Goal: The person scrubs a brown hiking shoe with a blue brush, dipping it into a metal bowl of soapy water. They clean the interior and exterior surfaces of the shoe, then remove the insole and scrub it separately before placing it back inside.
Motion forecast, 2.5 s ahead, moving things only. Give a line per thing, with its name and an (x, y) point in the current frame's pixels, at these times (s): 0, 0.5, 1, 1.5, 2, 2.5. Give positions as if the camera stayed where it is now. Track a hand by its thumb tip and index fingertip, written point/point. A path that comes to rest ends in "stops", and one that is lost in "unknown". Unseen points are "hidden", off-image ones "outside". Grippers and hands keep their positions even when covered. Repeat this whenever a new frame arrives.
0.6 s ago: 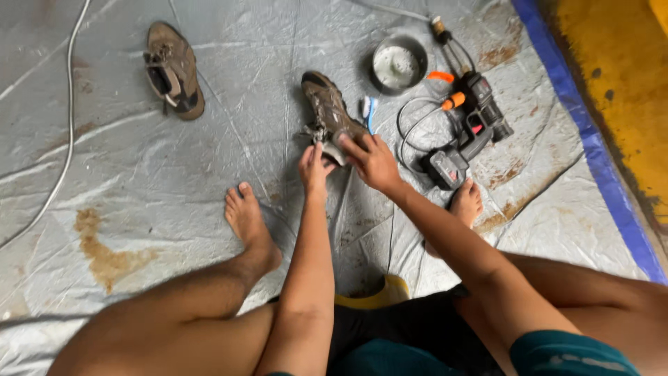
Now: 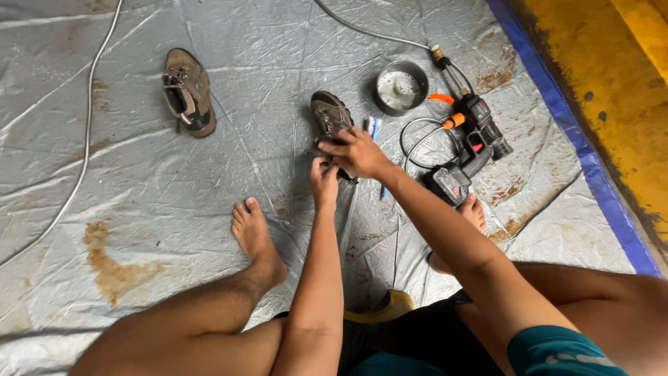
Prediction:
left hand: (339, 159)/(330, 157) (341, 157)/(332, 154) (340, 157)/(338, 152) (349, 157)/(337, 148) (351, 158)/(336, 150) (357, 156)/(341, 147)
right hand: (333, 160)/(319, 147) (337, 157)/(330, 136) (327, 161)/(331, 141) (326, 151)/(333, 131) (338, 146)/(345, 129) (347, 143)/(356, 126)

